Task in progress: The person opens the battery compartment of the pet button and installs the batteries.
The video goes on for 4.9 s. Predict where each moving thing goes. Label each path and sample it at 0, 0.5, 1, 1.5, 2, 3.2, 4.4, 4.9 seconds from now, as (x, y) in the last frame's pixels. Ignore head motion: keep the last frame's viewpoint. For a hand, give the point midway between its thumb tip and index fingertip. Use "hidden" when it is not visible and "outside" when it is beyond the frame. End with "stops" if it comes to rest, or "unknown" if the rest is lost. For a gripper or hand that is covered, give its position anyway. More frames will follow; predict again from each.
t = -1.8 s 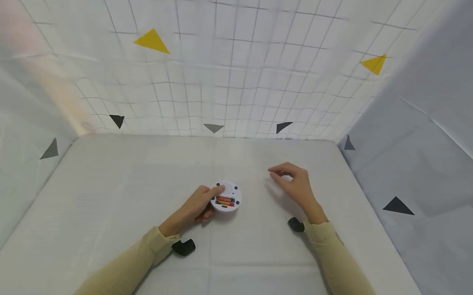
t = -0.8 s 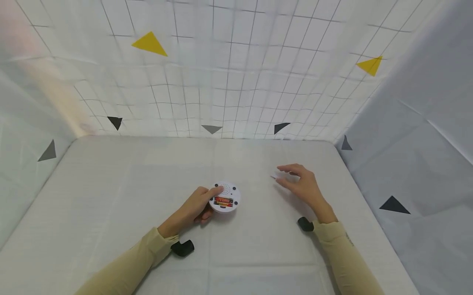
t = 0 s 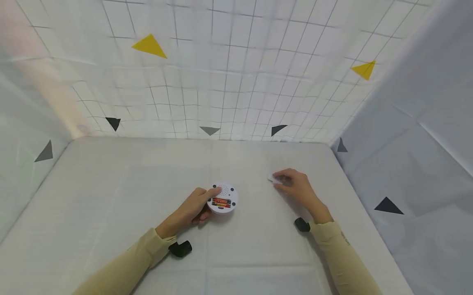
small white battery cover: (276, 180) (275, 180) (271, 182) (264, 186) (255, 190) (240, 198) (227, 203) (223, 203)
right hand: (280, 181) (278, 181) (274, 183) (265, 187) (256, 191) (242, 201) (230, 207) (226, 206)

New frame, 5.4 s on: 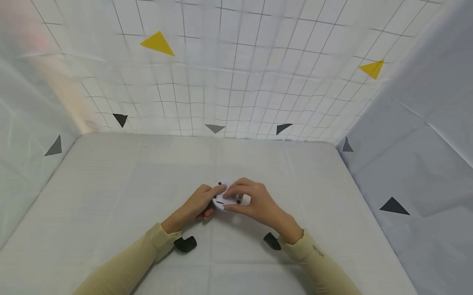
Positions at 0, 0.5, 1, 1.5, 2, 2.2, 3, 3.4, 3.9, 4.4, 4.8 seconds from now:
left hand: (227, 198) (228, 198) (228, 197) (229, 197) (228, 198) (227, 197) (223, 192) (224, 190) (227, 187) (228, 184) (228, 182)
right hand: (230, 203) (231, 201) (232, 193) (230, 193) (227, 194) (228, 195) (233, 189) (235, 187) (235, 188) (236, 185) (239, 185)

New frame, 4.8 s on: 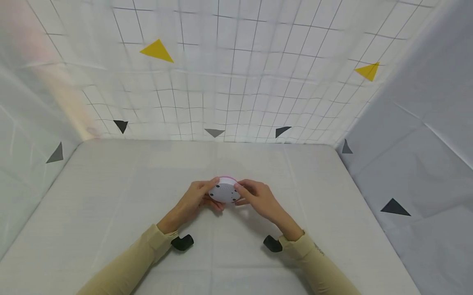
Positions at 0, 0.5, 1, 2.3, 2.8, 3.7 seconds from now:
left hand: (227, 185) (227, 186) (228, 189) (228, 190) (229, 194) (229, 198)
right hand: (238, 187) (237, 189) (237, 190) (234, 194) (234, 197) (232, 200)

